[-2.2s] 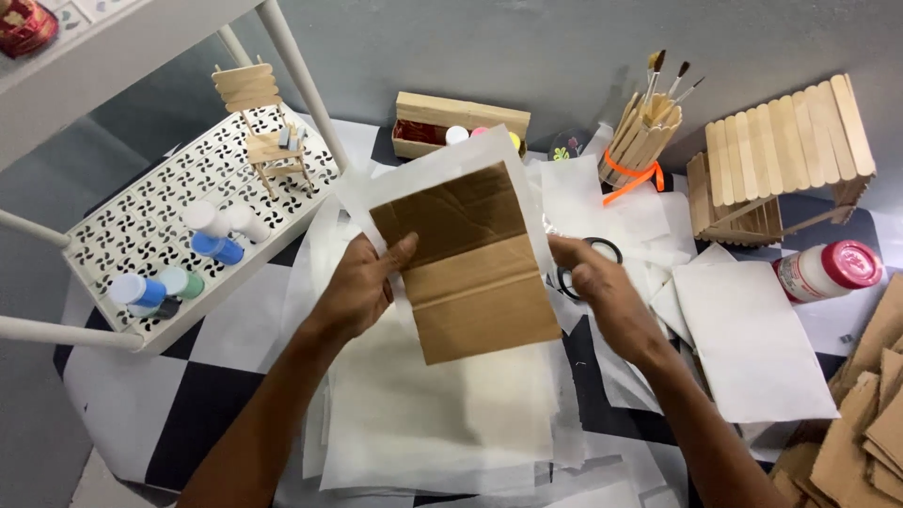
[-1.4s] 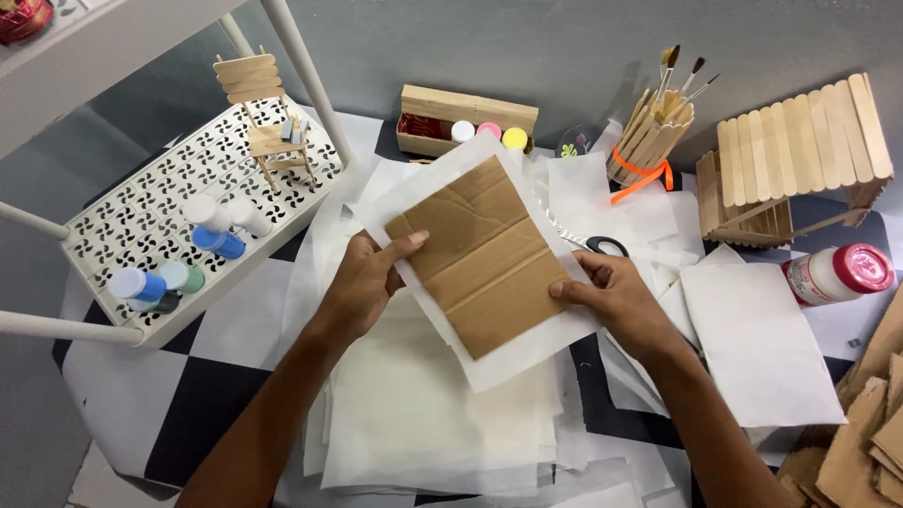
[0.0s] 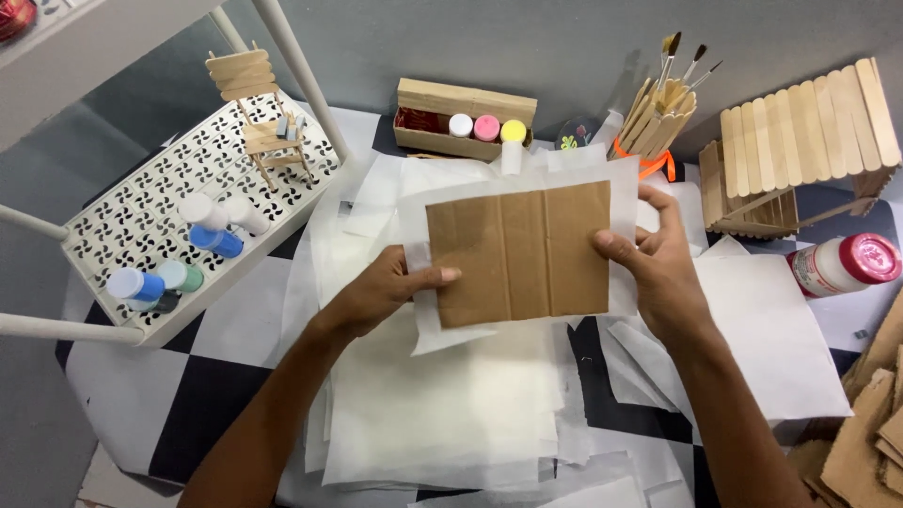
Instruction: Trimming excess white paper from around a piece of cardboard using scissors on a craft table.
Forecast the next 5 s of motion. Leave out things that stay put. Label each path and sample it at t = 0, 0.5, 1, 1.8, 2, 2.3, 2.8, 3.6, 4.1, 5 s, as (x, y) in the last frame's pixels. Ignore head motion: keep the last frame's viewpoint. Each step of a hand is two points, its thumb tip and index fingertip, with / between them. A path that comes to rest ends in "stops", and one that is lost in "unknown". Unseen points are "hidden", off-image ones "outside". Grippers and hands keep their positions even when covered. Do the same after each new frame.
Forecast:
brown cardboard piece with white paper backing: (519, 254) (504, 272) (503, 266) stops
left hand: (457, 275)/(463, 267) (469, 270)/(467, 247) (472, 262)/(463, 232) (467, 257)/(461, 231) (468, 258)/(463, 233) (464, 253)/(462, 233) (459, 253)/(463, 244) (463, 260)/(465, 238) (461, 261)/(463, 239) (461, 254)/(456, 233)
right hand: (593, 235)/(624, 193) (559, 259)/(570, 235) (559, 251)/(575, 238) (563, 243)/(580, 234) (566, 244)/(583, 234) (565, 244)/(583, 235) (567, 244)/(583, 233) (568, 243)/(585, 237) (571, 245)/(586, 241) (566, 262)/(578, 241)

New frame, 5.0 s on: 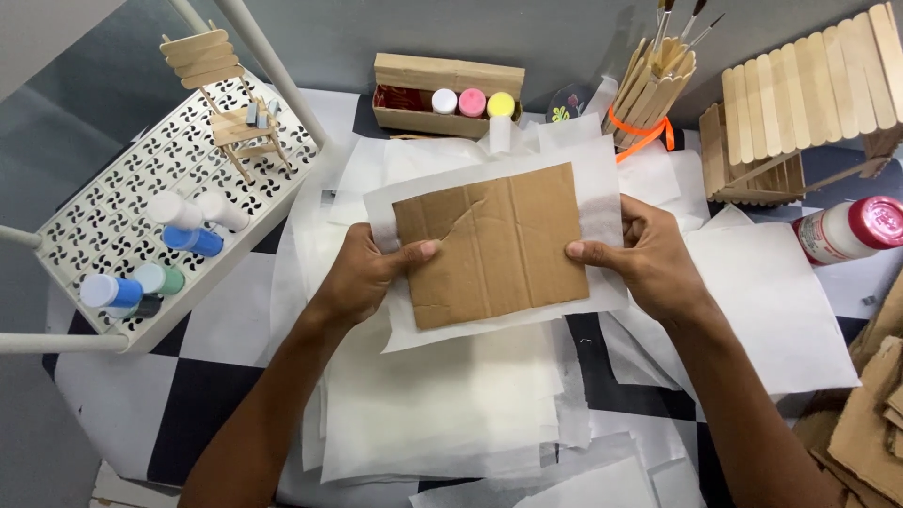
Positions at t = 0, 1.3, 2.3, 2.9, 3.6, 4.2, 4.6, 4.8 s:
left hand: (446, 243)/(442, 219) (446, 252)/(451, 241) (446, 253)/(454, 243) (449, 250)/(454, 237) (444, 247)/(449, 228) stops
right hand: (558, 245)/(570, 222) (562, 244)/(580, 212) stops

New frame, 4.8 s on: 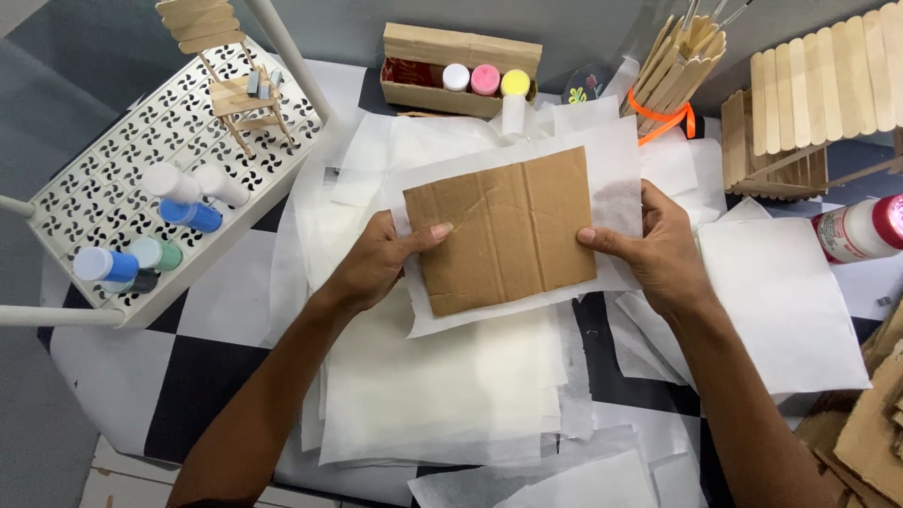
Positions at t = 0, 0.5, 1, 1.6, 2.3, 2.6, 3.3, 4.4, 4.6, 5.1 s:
brown cardboard piece with white paper backing: (501, 233) (484, 226) (445, 205) (435, 209) (432, 197) (432, 189) (437, 208) (484, 221) (484, 223) (492, 226)
black-handled scissors: hidden hidden (581, 204) (579, 210) (600, 223) (613, 189) (629, 191) (703, 175) (686, 179) (675, 179)
left hand: (450, 227)/(458, 211) (440, 219)/(447, 198) (407, 197)/(407, 183) (392, 201)/(392, 183) (384, 193)/(386, 167) (380, 190)/(379, 162) (368, 208)/(374, 161) (423, 219)/(432, 188) (432, 224)/(440, 195) (439, 227)/(450, 205)
right hand: (573, 230)/(596, 193) (613, 202)/(604, 200) (589, 240)/(589, 211) (585, 237)/(606, 199) (621, 233)/(612, 254) (622, 222)/(592, 200) (599, 242)/(589, 194) (612, 224)/(655, 174) (592, 236)/(641, 182) (582, 233)/(628, 168)

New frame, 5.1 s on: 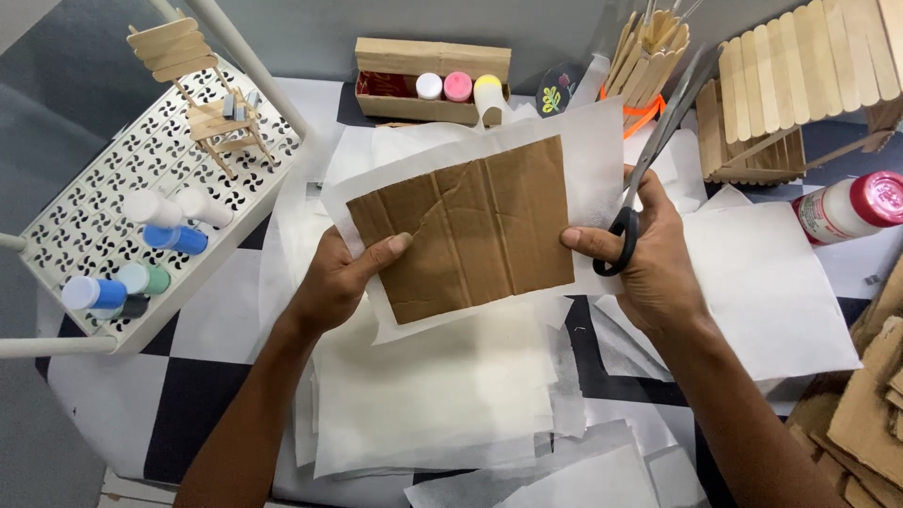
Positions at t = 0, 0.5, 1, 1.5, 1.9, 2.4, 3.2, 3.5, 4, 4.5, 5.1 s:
brown cardboard piece with white paper backing: (464, 231) (471, 234) (477, 251) (458, 340) (457, 317) (456, 303) (383, 252) (394, 260) (392, 262) stops
black-handled scissors: (639, 174) (642, 170) (632, 173) (559, 221) (553, 222) (552, 209) (566, 245) (552, 252) stops
left hand: (411, 236)/(422, 213) (418, 234)/(430, 210) (399, 232)/(414, 213) (423, 254)/(455, 258) (459, 255)/(469, 254) (455, 236)/(464, 236) (358, 186)/(366, 184) (372, 192)/(384, 186) (371, 194)/(384, 189) (374, 197)/(386, 193) (376, 201)/(387, 197)
right hand: (553, 233)/(595, 165) (561, 236)/(600, 172) (560, 248)/(587, 186) (533, 304)/(538, 248) (532, 297)/(536, 238) (527, 277)/(535, 221) (577, 298)/(565, 263) (557, 302)/(551, 275) (555, 302)/(548, 277) (556, 301)/(548, 280) (558, 302)/(553, 284)

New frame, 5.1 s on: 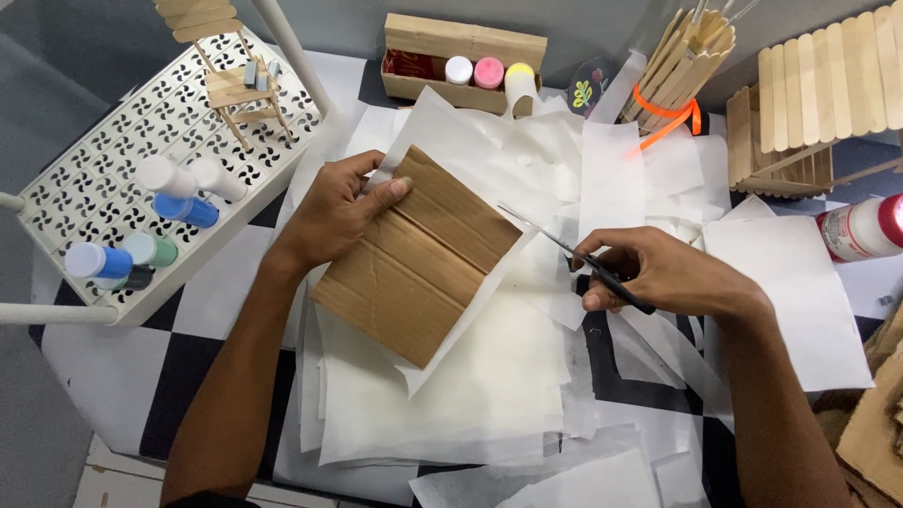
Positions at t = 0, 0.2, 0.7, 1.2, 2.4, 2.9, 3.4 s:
brown cardboard piece with white paper backing: (418, 257) (418, 256) (418, 257) (418, 259) (420, 264) (425, 273) (428, 275)
left hand: (406, 184)/(416, 182) (405, 184)/(415, 178) (406, 184)/(416, 181) (405, 184)/(412, 187) (404, 189)/(420, 189) (412, 197)/(428, 196) (419, 202)/(435, 200)
right hand: (582, 302)/(577, 284) (580, 304)/(575, 284) (578, 304)/(578, 287) (582, 301)/(580, 291) (575, 316)/(569, 280) (571, 319)/(562, 282) (569, 324)/(561, 287)

